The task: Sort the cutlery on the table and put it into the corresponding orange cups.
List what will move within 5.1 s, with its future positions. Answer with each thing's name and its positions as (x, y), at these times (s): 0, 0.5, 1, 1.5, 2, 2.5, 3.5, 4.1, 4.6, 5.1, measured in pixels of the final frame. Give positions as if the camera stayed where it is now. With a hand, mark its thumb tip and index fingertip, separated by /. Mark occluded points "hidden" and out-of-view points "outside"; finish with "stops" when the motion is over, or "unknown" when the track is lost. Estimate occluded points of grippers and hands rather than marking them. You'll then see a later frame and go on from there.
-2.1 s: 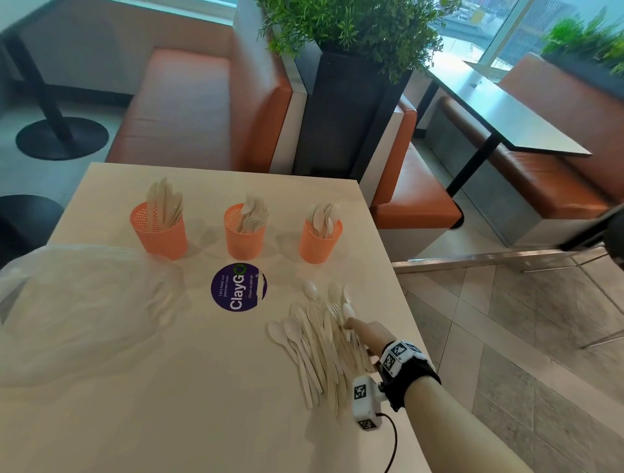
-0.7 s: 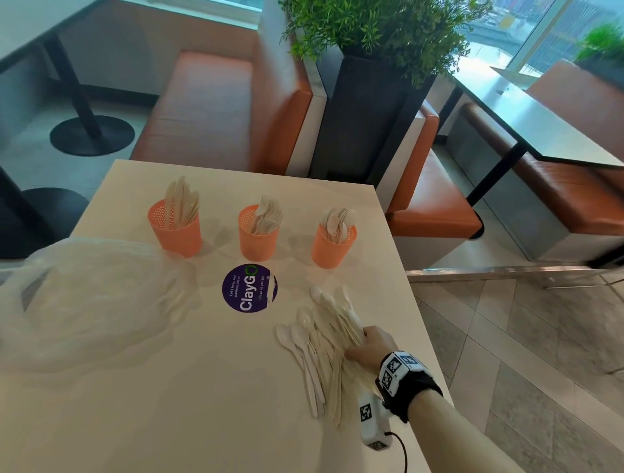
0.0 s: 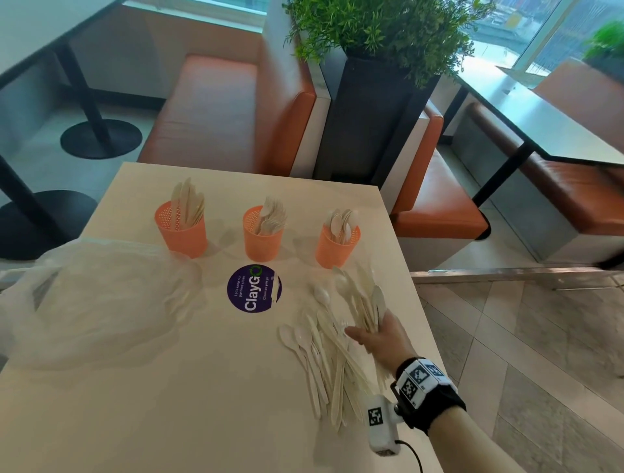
bunch of white plastic cutlery: hidden (307, 298) (275, 325) (260, 302) (247, 302) (263, 280) (224, 327) (197, 334) (218, 334) (212, 326)

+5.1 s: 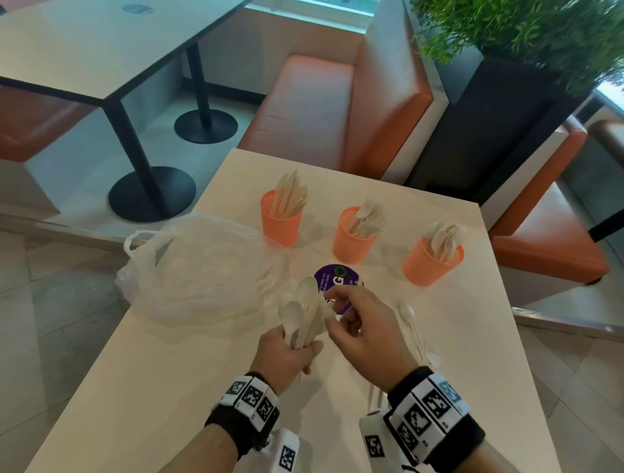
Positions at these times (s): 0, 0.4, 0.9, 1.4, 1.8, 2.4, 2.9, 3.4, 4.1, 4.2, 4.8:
bunch of white plastic cutlery: (302, 320) (305, 318) (306, 320) (308, 314) (306, 304) (305, 294) (294, 290) (245, 278) (236, 282) (238, 281) (268, 289)
few cream plastic knives: hidden hidden hidden (330, 325) (328, 327) (333, 315) (320, 318) (320, 171) (284, 193) (284, 193) hidden
left hand: (319, 342)/(311, 346) (323, 343)/(313, 333) (333, 355)/(319, 335) (343, 352)/(327, 334) (329, 309)/(329, 315) (327, 302)/(328, 298) (317, 300)/(320, 301) (273, 288)/(266, 303) (267, 299)/(251, 310) (269, 296)/(256, 313) (295, 313)/(280, 321)
right hand: (329, 318)/(324, 296) (311, 318)/(320, 291) (318, 316)/(331, 298) (329, 308)/(341, 296) (340, 294)/(342, 281) (346, 280)/(349, 269) (339, 280)/(340, 280) (360, 158)/(361, 155) (300, 178)/(305, 162) (290, 177)/(286, 167) (270, 283)/(283, 259)

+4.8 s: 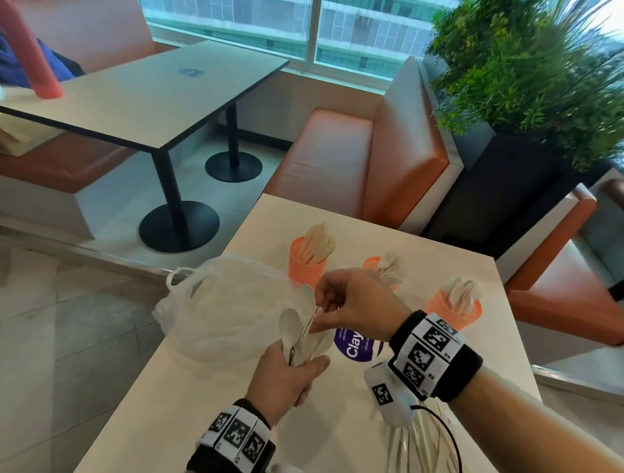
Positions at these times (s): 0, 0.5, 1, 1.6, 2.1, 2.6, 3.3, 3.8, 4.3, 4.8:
bunch of white plastic cutlery: (300, 334) (301, 332) (278, 325) (271, 328) (295, 328) (331, 340) (331, 322) (320, 318) (325, 317) (337, 335)
cream plastic knife: (310, 327) (316, 328) (351, 248) (313, 243) hidden hidden hidden hidden hidden hidden
white plastic fork: hidden hidden hidden hidden hidden (344, 341) (368, 339) (393, 257) hidden hidden
left hand: (324, 359)/(310, 365) (325, 356)/(310, 358) (302, 338)/(292, 362) (301, 341)/(285, 367) (326, 349)/(309, 361) (349, 362)/(339, 355) (347, 339)/(344, 355) (335, 332)/(334, 337) (343, 335)/(340, 345) (356, 357)/(348, 353)
right hand: (306, 329)/(318, 308) (320, 310)/(321, 300) (378, 215)/(378, 205) (317, 243)/(320, 238) (307, 314)/(315, 304) (342, 330)/(341, 329) (386, 315)/(381, 304) (413, 238)/(409, 236) (373, 243)/(360, 244) (366, 299)/(347, 288)

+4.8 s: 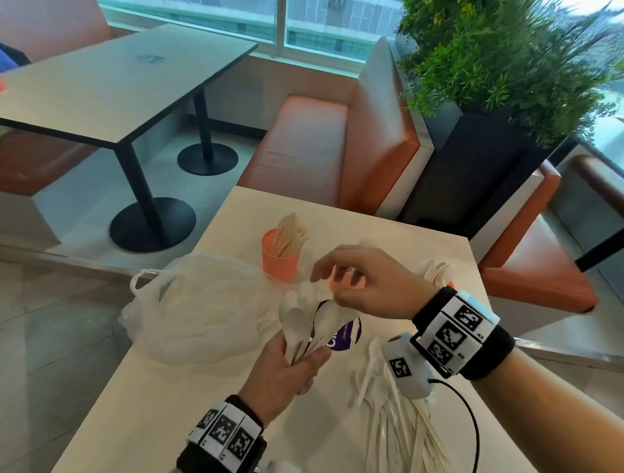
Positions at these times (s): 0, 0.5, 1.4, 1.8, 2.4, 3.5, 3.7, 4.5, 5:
bunch of white plastic cutlery: (306, 329) (299, 334) (257, 322) (275, 327) (289, 328) (311, 337) (319, 343) (342, 369) (369, 393)
cream plastic knife: (308, 302) (318, 273) (284, 232) hidden hidden hidden hidden hidden hidden
white plastic fork: hidden hidden hidden (283, 326) (382, 222) (362, 261) hidden hidden hidden
left hand: (326, 350)/(317, 347) (316, 355)/(304, 356) (277, 338)/(262, 345) (302, 345)/(294, 337) (305, 347)/(307, 348) (324, 363)/(334, 354) (334, 359)/(338, 362) (346, 382)/(367, 402) (400, 446)/(401, 428)
right hand: (333, 291)/(312, 281) (330, 233)/(328, 238) (287, 218)/(290, 217) (284, 319)/(294, 307) (412, 200)/(415, 190) (321, 321)/(317, 317) (329, 332)/(324, 330) (337, 372)/(351, 324) (357, 404)/(352, 368)

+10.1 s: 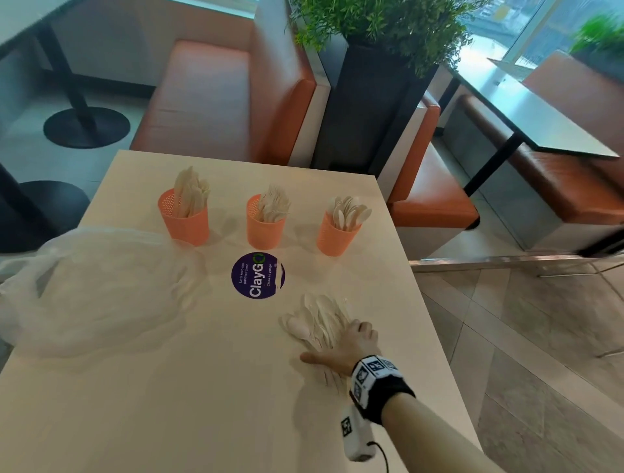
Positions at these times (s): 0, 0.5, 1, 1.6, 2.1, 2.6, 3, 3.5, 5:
bunch of white plastic cutlery: hidden hidden hidden (306, 300) (270, 314) (270, 294) (267, 298) (275, 300) (268, 318)

